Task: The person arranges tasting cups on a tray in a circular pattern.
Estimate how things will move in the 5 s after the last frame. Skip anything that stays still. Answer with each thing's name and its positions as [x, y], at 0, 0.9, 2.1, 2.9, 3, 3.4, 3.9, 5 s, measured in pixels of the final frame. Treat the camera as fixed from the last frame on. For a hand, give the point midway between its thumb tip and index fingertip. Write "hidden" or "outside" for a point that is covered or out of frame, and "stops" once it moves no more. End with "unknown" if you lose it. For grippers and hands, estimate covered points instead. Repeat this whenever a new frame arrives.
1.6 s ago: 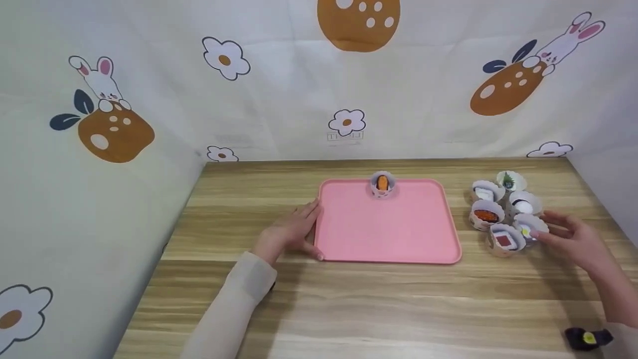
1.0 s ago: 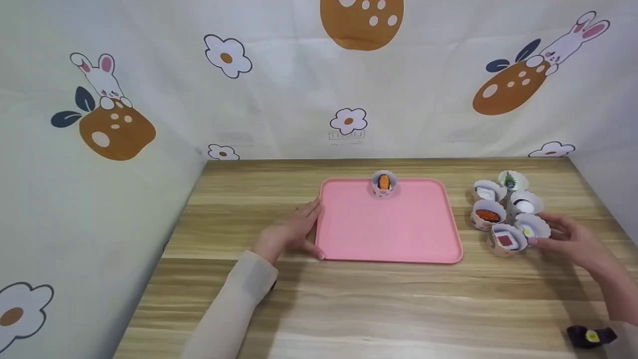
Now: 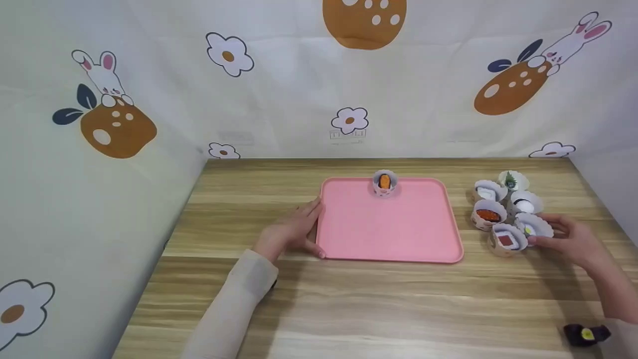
paper cup with yellow-centered sushi roll: [533, 229] [537, 221] [500, 205] [465, 198] [462, 198] [449, 197] [431, 197] [411, 195]
right hand: [527, 230] [535, 222] [499, 205] [462, 198] [459, 198] [446, 198] [429, 197] [408, 196]

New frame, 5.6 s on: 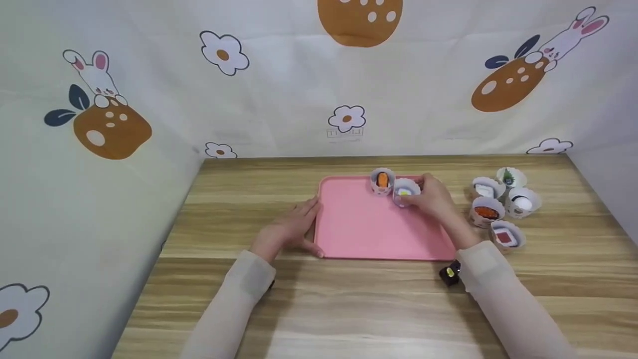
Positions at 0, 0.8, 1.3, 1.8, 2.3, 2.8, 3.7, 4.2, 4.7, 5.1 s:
right hand: [402, 194] [408, 190] [416, 192] [425, 194] [438, 195] [458, 198] [498, 209] [503, 219] [499, 227] [498, 231]

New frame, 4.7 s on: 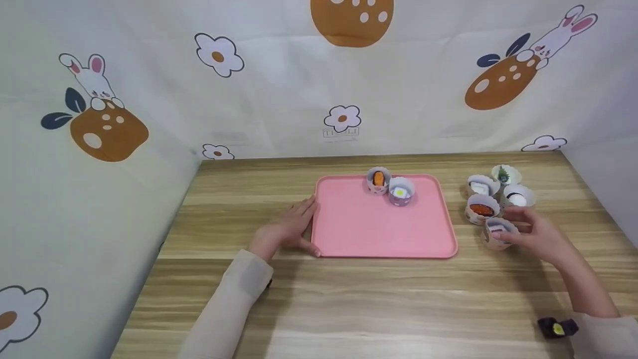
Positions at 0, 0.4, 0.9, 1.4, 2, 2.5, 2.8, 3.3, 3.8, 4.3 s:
paper cup with red-centered square sushi roll: [500, 233] [500, 233] [501, 233] [500, 233] [498, 233] [496, 233] [493, 233] [484, 230] [472, 228] [457, 225]
right hand: [494, 224] [493, 228] [494, 232] [496, 235] [493, 235] [491, 235] [487, 234] [478, 232] [467, 229] [452, 227]

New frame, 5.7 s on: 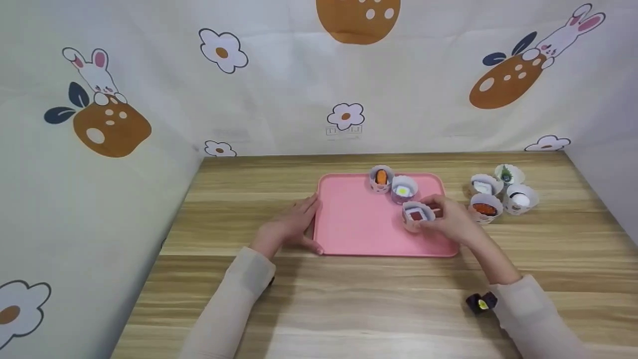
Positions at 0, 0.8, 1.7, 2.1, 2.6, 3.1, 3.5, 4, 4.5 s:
right hand: [415, 217] [406, 214] [407, 213] [412, 213] [423, 212] [439, 210] [453, 208] [471, 204] [490, 198]

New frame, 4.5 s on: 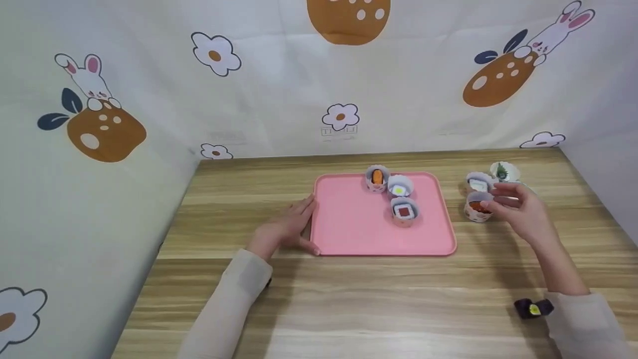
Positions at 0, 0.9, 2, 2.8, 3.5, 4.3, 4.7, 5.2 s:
paper cup with orange-red roe sushi: [480, 206] [481, 206] [480, 206] [479, 207] [474, 210] [463, 216] [456, 219] [449, 223]
right hand: [485, 195] [482, 201] [480, 206] [477, 207] [472, 208] [460, 215] [455, 217] [446, 221]

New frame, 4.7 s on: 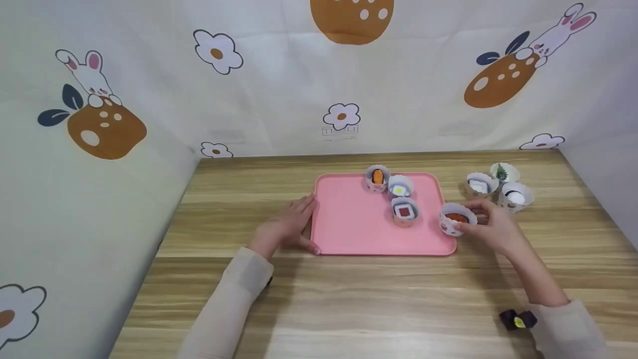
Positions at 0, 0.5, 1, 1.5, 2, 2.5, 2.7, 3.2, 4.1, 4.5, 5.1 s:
paper cup with orange-red roe sushi: [457, 219] [449, 224] [437, 228] [423, 233] [407, 235] [402, 236] [401, 237] stops
right hand: [455, 218] [446, 221] [435, 226] [420, 231] [405, 234] [398, 237] [399, 238] [399, 238] [409, 233] [416, 229] [433, 222]

